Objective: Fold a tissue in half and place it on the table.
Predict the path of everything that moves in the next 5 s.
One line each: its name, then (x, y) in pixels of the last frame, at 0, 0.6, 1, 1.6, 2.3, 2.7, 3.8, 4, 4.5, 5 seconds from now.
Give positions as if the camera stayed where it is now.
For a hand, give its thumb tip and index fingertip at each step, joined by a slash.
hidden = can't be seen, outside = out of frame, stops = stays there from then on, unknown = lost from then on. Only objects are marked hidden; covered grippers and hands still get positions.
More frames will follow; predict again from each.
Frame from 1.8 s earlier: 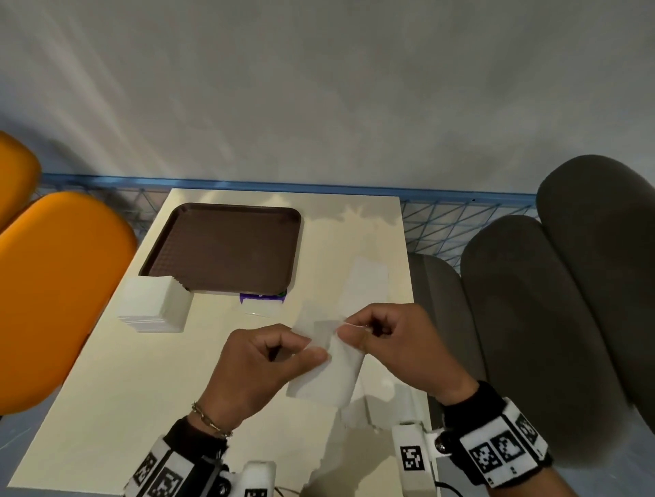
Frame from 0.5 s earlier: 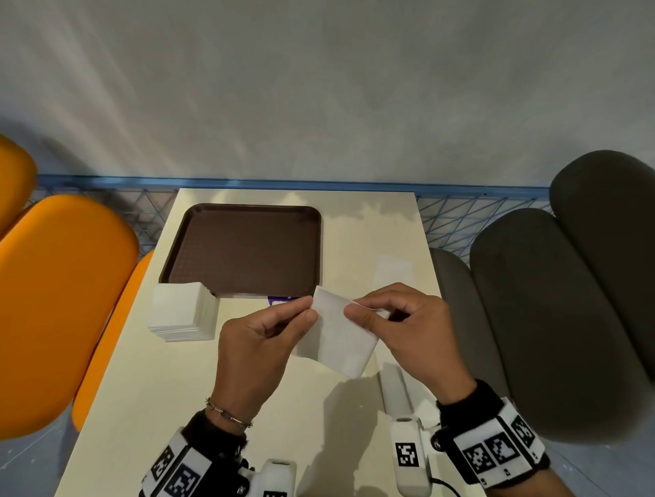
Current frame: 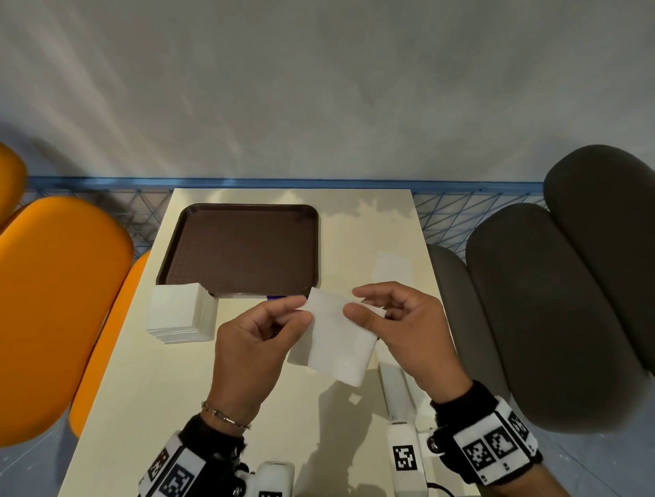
white paper tissue: (337, 337) (311, 341) (267, 336) (200, 344) (177, 366) (166, 323) (174, 306) stops
left hand: (305, 318)/(301, 299) (281, 325)/(263, 297) (233, 323)/(208, 299) (167, 331)/(140, 311) (153, 342)/(142, 319) (149, 324)/(151, 323) (167, 302)/(155, 301) (227, 317)/(221, 310) (340, 353)/(335, 346) (362, 361)/(358, 353)
right hand: (355, 308)/(360, 294) (349, 305)/(351, 277) (288, 336)/(298, 308) (220, 365)/(232, 338) (187, 346)/(195, 335) (183, 313)/(193, 306) (272, 314)/(291, 310) (383, 347)/(414, 332) (414, 366)/(443, 349) (419, 364)/(436, 346)

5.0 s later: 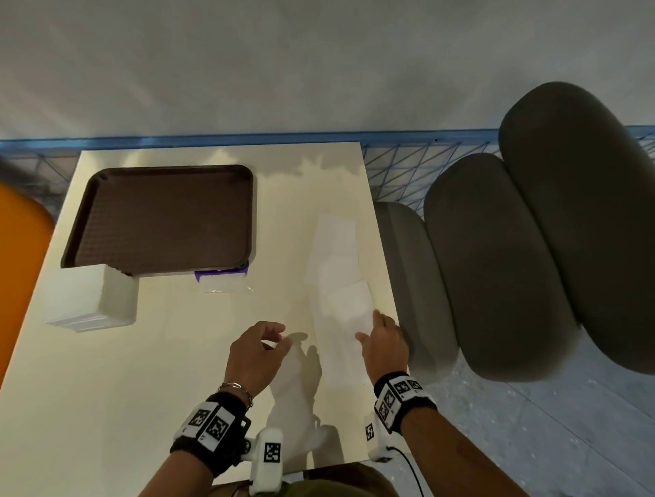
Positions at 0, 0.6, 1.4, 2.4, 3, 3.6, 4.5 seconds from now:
white paper tissue: (351, 313) (343, 357) (295, 357) (289, 364) (275, 372) (237, 360) (99, 369)
left hand: (289, 338)/(286, 329) (325, 316)/(302, 288) (271, 337)/(273, 340) (254, 334)/(261, 342) (272, 343)/(271, 351) (210, 343)/(211, 331) (68, 338)/(67, 306)
right hand: (359, 332)/(377, 312) (337, 333)/(337, 330) (315, 345)/(316, 340) (310, 351)/(300, 348) (308, 358)/(305, 350) (257, 328)/(262, 328) (138, 326)/(131, 321)

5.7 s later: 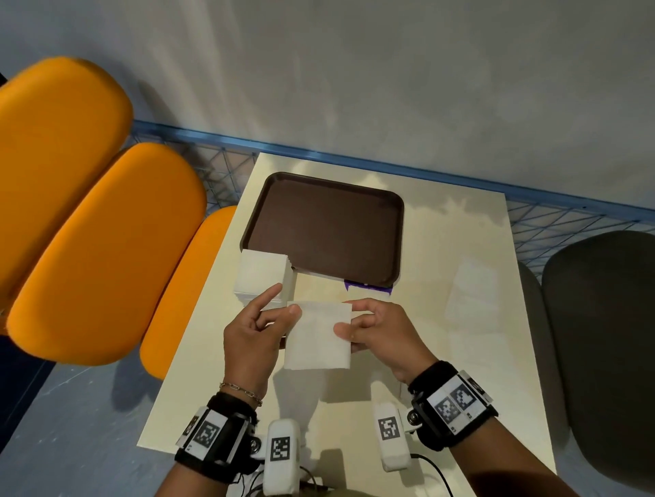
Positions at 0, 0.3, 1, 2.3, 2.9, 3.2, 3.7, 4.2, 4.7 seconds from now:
white paper tissue: (317, 335) (298, 329) (264, 272) (258, 272) stops
white paper tissue: hidden hidden hidden (445, 374) (436, 382) (445, 384) (476, 375) (484, 377) (476, 364)
left hand: (294, 307)/(278, 284) (276, 302)/(260, 283) (245, 270)/(241, 272) (403, 374)/(398, 354) (432, 392)/(407, 357) (442, 387)/(403, 342) (449, 364)/(418, 328) (461, 374)/(459, 357) (451, 365)/(453, 361)
right hand: (336, 327)/(342, 308) (316, 336)/(320, 312) (278, 280)/(284, 279) (447, 386)/(449, 355) (449, 392)/(444, 370) (470, 405)/(474, 385) (485, 363)/(482, 360) (501, 368)/(504, 368) (490, 373)/(499, 336)

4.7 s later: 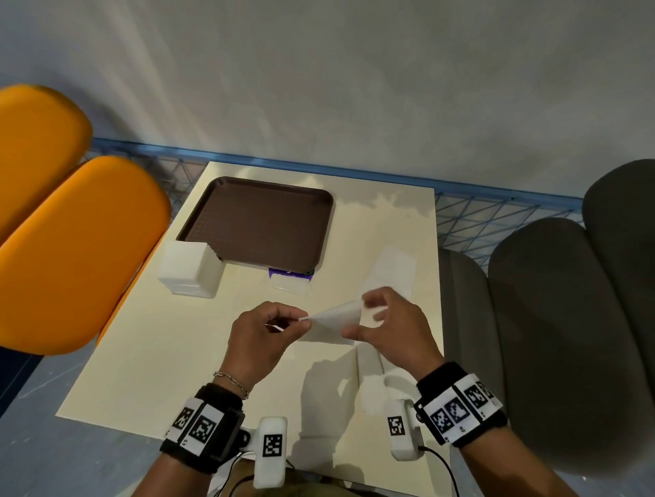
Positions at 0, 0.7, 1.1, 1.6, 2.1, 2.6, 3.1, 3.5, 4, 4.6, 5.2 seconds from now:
white paper tissue: (333, 323) (295, 311) (251, 293) (196, 268) (182, 260) stops
white paper tissue: hidden hidden hidden hidden hidden hidden (384, 345) (384, 345) (384, 345) (384, 345) (367, 355)
left hand: (306, 323)/(304, 318) (270, 306)/(274, 308) (231, 287)/(232, 300) (181, 282)/(182, 281) (169, 269)/(167, 270) (171, 271)/(152, 266) (260, 308)/(265, 300) (334, 364)/(340, 359) (378, 394)/(379, 367) (355, 391)/(358, 365) (345, 381)/(342, 360)
right hand: (341, 329)/(361, 300) (299, 288)/(303, 290) (264, 298)/(271, 302) (201, 283)/(214, 284) (189, 267)/(198, 268) (308, 313)/(320, 303) (383, 363)/(412, 348) (387, 372)/(403, 358) (389, 379)/(423, 353) (402, 371)/(406, 346) (384, 364)/(391, 358)

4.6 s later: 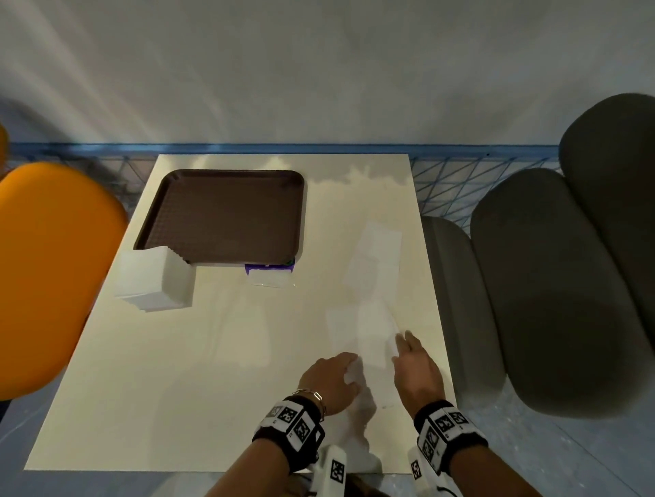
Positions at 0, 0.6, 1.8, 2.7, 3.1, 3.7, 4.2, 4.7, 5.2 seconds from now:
white paper tissue: (372, 333) (363, 340) (344, 334) (330, 320) (337, 346) (323, 333) (255, 338) (207, 296) (206, 277)
left hand: (357, 380)/(355, 351) (344, 372)/(339, 350) (307, 345)/(309, 334) (305, 312)/(304, 307) (327, 338)/(294, 318) (289, 295)/(317, 310) (255, 308)/(285, 303) (200, 282)/(230, 286) (184, 267)/(188, 263)
right hand: (402, 351)/(402, 324) (383, 346)/(389, 338) (375, 336)/(375, 333) (344, 303)/(351, 299) (355, 335)/(352, 334) (326, 308)/(310, 288) (271, 301)/(240, 286) (233, 273)/(200, 256) (213, 275)/(223, 253)

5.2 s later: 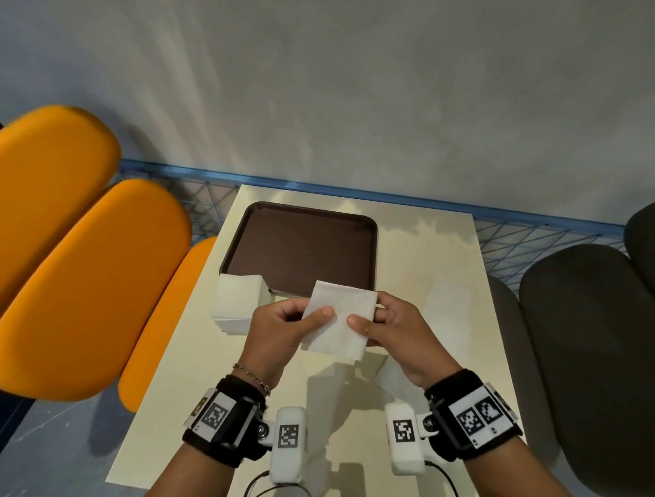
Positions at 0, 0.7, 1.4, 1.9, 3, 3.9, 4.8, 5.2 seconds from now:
white paper tissue: (339, 320) (336, 315) (339, 325) (331, 332) (316, 333) (261, 322) (237, 295) (238, 297)
left hand: (327, 309)/(324, 304) (310, 291)/(323, 309) (318, 300)/(319, 314) (313, 295)/(312, 292) (291, 301)/(288, 288) (251, 312)/(249, 316) (224, 300)/(216, 297) (226, 302)/(217, 298)
right hand: (349, 319)/(352, 298) (351, 299)/(345, 298) (360, 300)/(361, 295) (348, 308)/(347, 298) (339, 302)/(340, 290) (277, 332)/(284, 312) (248, 312)/(260, 303) (251, 316)/(261, 304)

